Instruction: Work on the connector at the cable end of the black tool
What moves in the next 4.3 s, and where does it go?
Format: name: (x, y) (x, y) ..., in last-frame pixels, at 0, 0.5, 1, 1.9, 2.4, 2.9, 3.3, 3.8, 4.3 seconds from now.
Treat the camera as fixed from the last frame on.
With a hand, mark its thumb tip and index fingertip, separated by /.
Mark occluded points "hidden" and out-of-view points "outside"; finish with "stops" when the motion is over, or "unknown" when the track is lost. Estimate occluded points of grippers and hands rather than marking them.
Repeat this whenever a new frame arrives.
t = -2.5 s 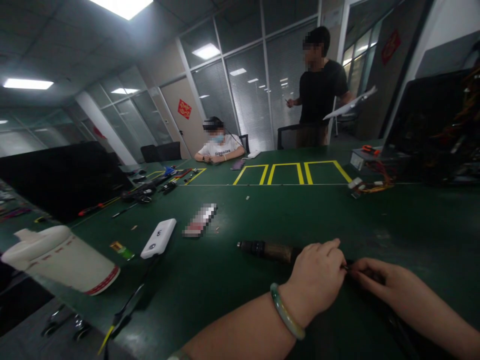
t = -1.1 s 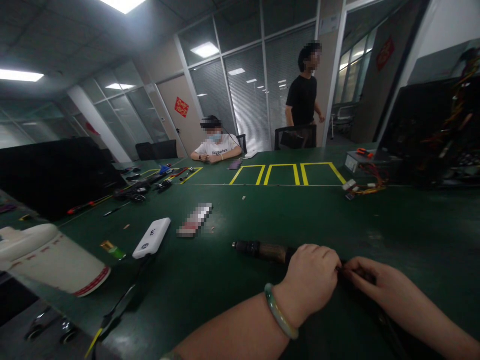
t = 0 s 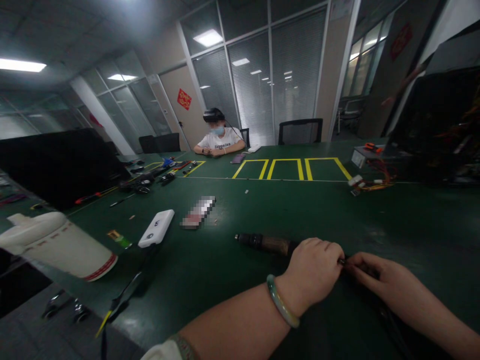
left hand: (344, 266)/(342, 262) (343, 265)/(343, 262) (342, 265)/(344, 263) (343, 265)/(343, 263) (342, 266)/(341, 262) (339, 266)/(343, 264) (283, 245)/(283, 239) (206, 228)/(193, 217) (210, 224)/(195, 214)

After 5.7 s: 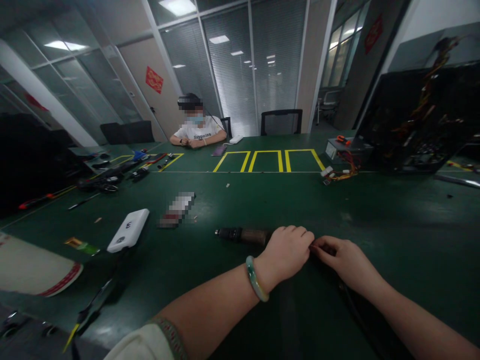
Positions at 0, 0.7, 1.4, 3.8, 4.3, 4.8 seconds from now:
left hand: (310, 248)/(310, 244) (309, 248)/(309, 248) (309, 247)/(309, 246) (182, 206)/(181, 199) (177, 204)/(178, 198) (192, 217)/(187, 211)

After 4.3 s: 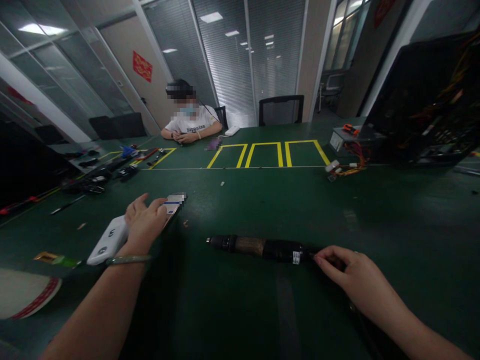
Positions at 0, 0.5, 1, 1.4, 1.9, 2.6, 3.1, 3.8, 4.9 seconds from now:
left hand: (164, 208)/(165, 201) (180, 224)/(176, 216) (179, 218)/(170, 212) (179, 219)/(174, 214) (297, 278)/(309, 267) (315, 262)/(313, 261) (318, 265)/(316, 261) (317, 265)/(314, 262) (318, 266)/(313, 258)
right hand: (318, 259)/(315, 260) (319, 258)/(315, 261) (320, 258)/(317, 261) (320, 259)/(317, 261) (321, 259)/(317, 261) (320, 259)/(317, 261) (321, 263)/(323, 258) (322, 266)/(323, 262) (325, 264)/(324, 269)

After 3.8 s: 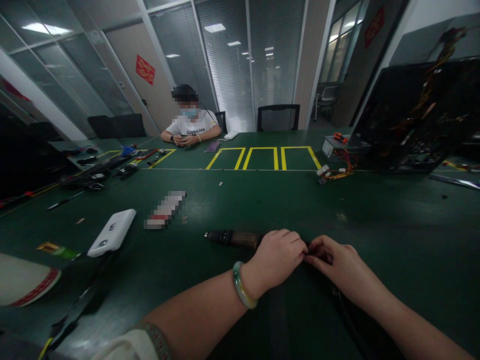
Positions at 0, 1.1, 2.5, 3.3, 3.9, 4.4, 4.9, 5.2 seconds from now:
right hand: (310, 257)/(311, 254) (312, 255)/(311, 260) (312, 255)/(314, 262) stops

